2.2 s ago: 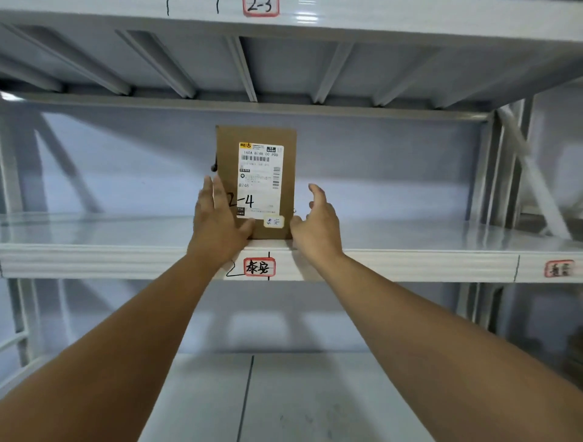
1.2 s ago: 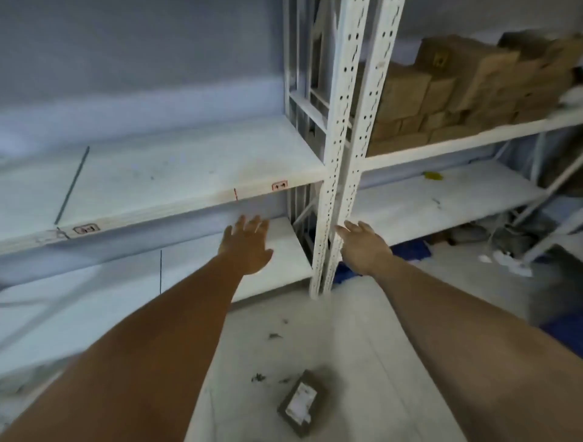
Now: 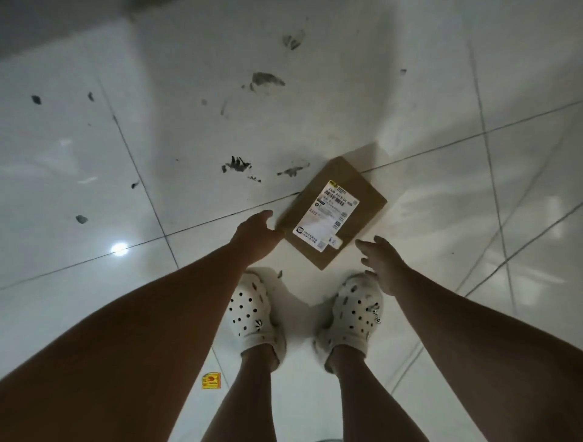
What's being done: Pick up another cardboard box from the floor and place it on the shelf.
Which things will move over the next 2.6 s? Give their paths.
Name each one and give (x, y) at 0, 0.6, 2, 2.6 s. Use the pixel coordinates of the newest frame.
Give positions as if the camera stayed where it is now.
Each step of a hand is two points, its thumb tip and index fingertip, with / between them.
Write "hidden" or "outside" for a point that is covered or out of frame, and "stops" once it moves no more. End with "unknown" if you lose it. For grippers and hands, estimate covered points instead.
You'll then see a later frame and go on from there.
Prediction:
small cardboard box with white shipping label: (332, 212) (336, 199) hidden hidden
left hand: (284, 229)/(271, 210) (305, 216)/(288, 198) unknown
right hand: (354, 240)/(373, 238) (359, 213)/(344, 206) unknown

